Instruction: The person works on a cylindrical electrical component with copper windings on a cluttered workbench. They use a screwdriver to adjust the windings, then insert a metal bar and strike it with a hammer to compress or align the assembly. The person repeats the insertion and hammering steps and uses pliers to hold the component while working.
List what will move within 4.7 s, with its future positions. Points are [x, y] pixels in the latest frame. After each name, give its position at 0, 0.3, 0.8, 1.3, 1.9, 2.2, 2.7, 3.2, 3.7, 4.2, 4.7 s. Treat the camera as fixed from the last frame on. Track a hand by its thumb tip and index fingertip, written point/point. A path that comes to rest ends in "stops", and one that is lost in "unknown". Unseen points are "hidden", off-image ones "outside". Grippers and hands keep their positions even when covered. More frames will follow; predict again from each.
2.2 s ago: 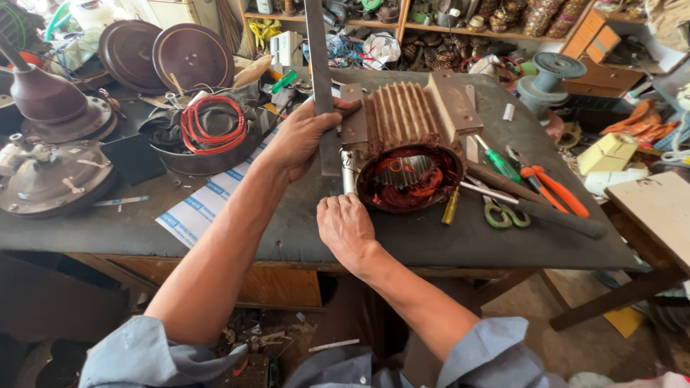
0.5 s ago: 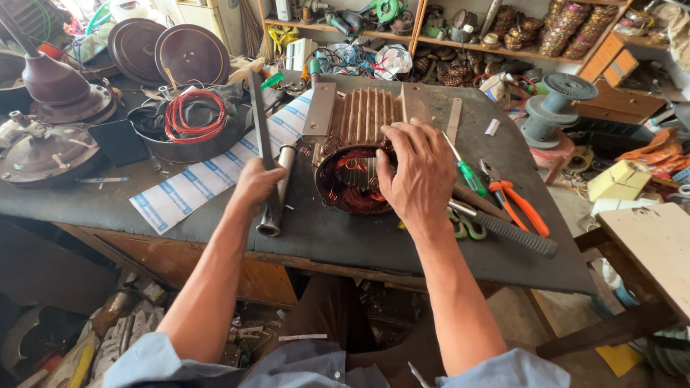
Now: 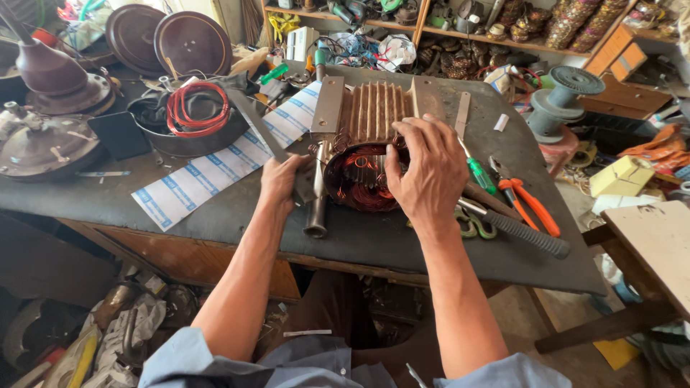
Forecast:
ribbed motor stator with copper windings: [372, 142] [367, 141] [357, 142] [357, 142] [323, 139] [333, 144] [374, 145] [364, 143] [375, 144] [372, 143] [369, 145]
flat metal bar: [270, 143] [281, 149] [276, 154] [237, 156] [312, 236] [246, 217] [248, 146] [276, 71] [301, 57] [297, 51] [291, 44]
orange-handled pliers: [521, 197] [521, 197] [521, 197] [521, 197] [521, 197] [521, 197] [521, 197] [521, 197] [521, 197] [497, 178] [446, 144]
left hand: [306, 155]/[303, 158] [311, 166]/[306, 171] [305, 171]/[300, 178] [269, 198]/[273, 188] [289, 306]/[285, 304] [249, 289]/[251, 284] [249, 225]/[253, 214] [294, 148]/[295, 143] [305, 139]/[303, 141] [299, 138]/[298, 139] [291, 129]/[295, 129]
right hand: [392, 143]/[400, 125] [390, 144]/[398, 122] [404, 146]/[406, 115] [464, 170]/[469, 146] [354, 162]/[339, 123] [334, 119]/[348, 115] [415, 123]/[411, 124] [399, 115]/[400, 115] [475, 160]/[482, 150] [489, 179]/[504, 160] [519, 165]/[571, 143]

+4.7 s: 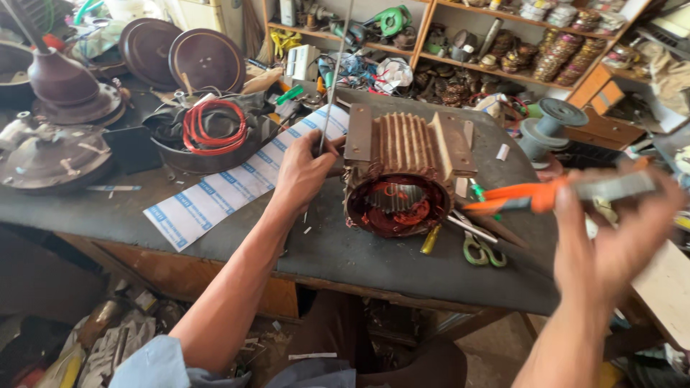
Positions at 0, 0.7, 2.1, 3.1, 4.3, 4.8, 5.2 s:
flat metal bar: [335, 75] [346, 75] [347, 81] [385, 298] [401, 259] [398, 253] [394, 250]
orange-handled pliers: [555, 194] [307, 224] [338, 210] stops
wooden-handled hammer: [491, 224] [491, 224] [491, 224] [491, 224] [476, 210] [489, 199] [519, 231]
left hand: [329, 154]/[331, 155] [334, 152]/[332, 155] [336, 159]/[335, 160] [403, 351]/[394, 338] [419, 267]/[415, 264] [415, 263]/[414, 258] [411, 260]/[411, 257]
right hand: [561, 200]/[612, 183] [311, 284]/[308, 252] [307, 260]/[327, 226] [387, 279]/[390, 249] [480, 224]/[481, 203] [501, 207]/[502, 188] [534, 249]/[531, 229]

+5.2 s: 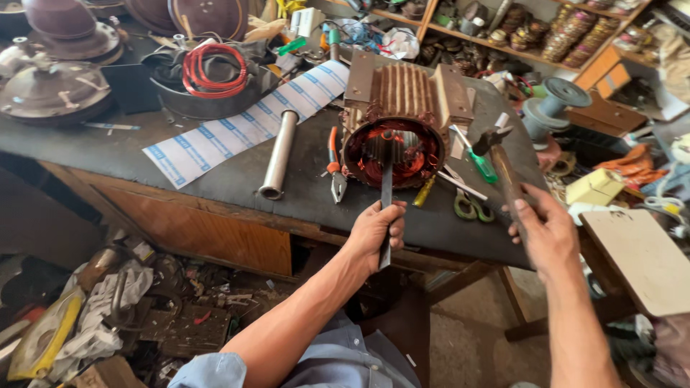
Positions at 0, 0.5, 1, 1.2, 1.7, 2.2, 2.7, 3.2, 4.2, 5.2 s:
flat metal bar: [387, 199] [389, 202] [387, 201] [387, 200] [383, 202] [379, 202] [378, 211] [377, 220] [380, 224] [379, 211]
wooden-handled hammer: [507, 183] [490, 232] [474, 234] [463, 227] [422, 204] [437, 196] [440, 184] [425, 198] [437, 194] [437, 220]
left hand: [402, 208]/[403, 206] [408, 205]/[405, 205] [405, 201]/[402, 204] [403, 202]/[401, 203] [397, 206]/[400, 203] [395, 206]/[396, 205] [393, 226]/[394, 221] [390, 243]/[392, 237] [392, 257]/[395, 250] [392, 228]/[396, 224]
right hand: [520, 204]/[520, 187] [493, 259]/[483, 246] [479, 261]/[474, 249] [467, 256]/[467, 243] [432, 227]/[438, 195] [441, 227]/[450, 189] [441, 222]/[448, 184] [431, 229]/[436, 192] [437, 225]/[449, 187] [450, 253]/[457, 216]

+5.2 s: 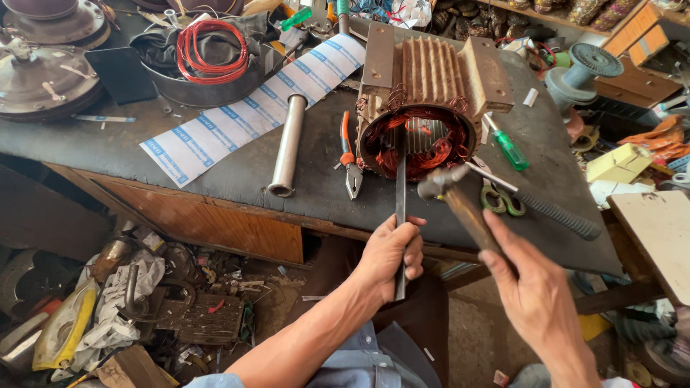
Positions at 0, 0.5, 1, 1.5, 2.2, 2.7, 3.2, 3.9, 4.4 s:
flat metal bar: [401, 208] [402, 204] [403, 193] [402, 202] [401, 215] [397, 236] [407, 222] [415, 217] [412, 215]
wooden-handled hammer: [469, 219] [460, 199] [451, 186] [456, 208] [445, 207] [457, 218] [489, 263] [489, 240] [494, 245]
left hand: [417, 228]/[420, 222] [418, 219]/[420, 215] [419, 205]/[420, 204] [422, 207]/[417, 207] [418, 242]/[420, 236] [413, 270]/[414, 265] [426, 245]/[422, 247] [436, 227]/[432, 233] [431, 227]/[428, 232]
right hand: [485, 258]/[493, 216] [476, 234]/[479, 190] [469, 224]/[472, 180] [472, 235]/[473, 192] [463, 237]/[463, 195] [474, 253]/[479, 215] [501, 301]/[510, 265] [497, 275]/[509, 235] [501, 279]/[512, 242]

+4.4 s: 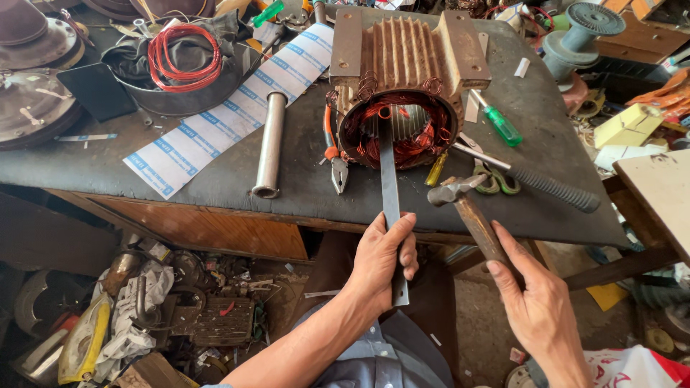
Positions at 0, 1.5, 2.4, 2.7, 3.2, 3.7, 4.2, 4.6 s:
flat metal bar: [391, 205] [383, 203] [382, 211] [384, 196] [384, 189] [381, 195] [381, 213] [379, 220]
wooden-handled hammer: [480, 228] [461, 186] [444, 202] [458, 183] [438, 190] [440, 193] [455, 174] [439, 198]
left hand: [411, 216]/[409, 221] [402, 218]/[403, 214] [400, 229]/[401, 223] [403, 207]/[403, 203] [402, 193]/[402, 190] [399, 195]/[399, 194] [399, 227]/[401, 223] [398, 237]/[401, 232]
right hand: [489, 264]/[498, 225] [473, 227]/[481, 184] [459, 239]/[463, 193] [464, 223]/[474, 176] [454, 225]/[458, 181] [454, 225]/[458, 178] [467, 219]/[479, 172] [457, 231]/[459, 186]

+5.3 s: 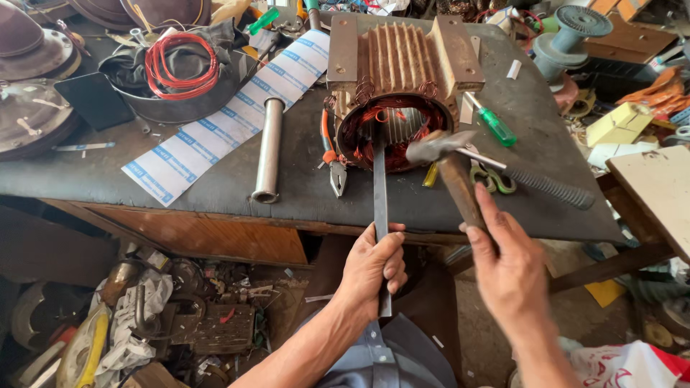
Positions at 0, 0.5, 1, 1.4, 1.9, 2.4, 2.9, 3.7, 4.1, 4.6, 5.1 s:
flat metal bar: [381, 216] [339, 256] [219, 217] [316, 188] [312, 151] [298, 131] [308, 125] [308, 125] hidden hidden hidden
wooden-handled hammer: [460, 189] [501, 218] [524, 152] [543, 169] stops
yellow-handled screwdriver: [431, 174] [431, 174] [431, 174] [431, 174] [431, 174] [442, 178] [454, 175] [445, 165] stops
left hand: [401, 233]/[401, 230] [342, 319]/[341, 306] [246, 266]/[242, 259] [329, 270]/[328, 258] [329, 236]/[329, 221] [312, 170]/[293, 151] [319, 144]/[298, 134] [335, 63]/[309, 38] [324, 49]/[299, 15] [324, 25]/outside [335, 15]/outside
right hand: [457, 225]/[468, 181] [508, 254]/[518, 216] [532, 168]/[539, 141] [375, 249]/[369, 221] [443, 208]/[445, 185] [434, 184]/[441, 165] [443, 176]/[450, 159] [470, 72]/[456, 65] [458, 65]/[438, 57] [457, 74]/[446, 69] [449, 122]/[458, 96]

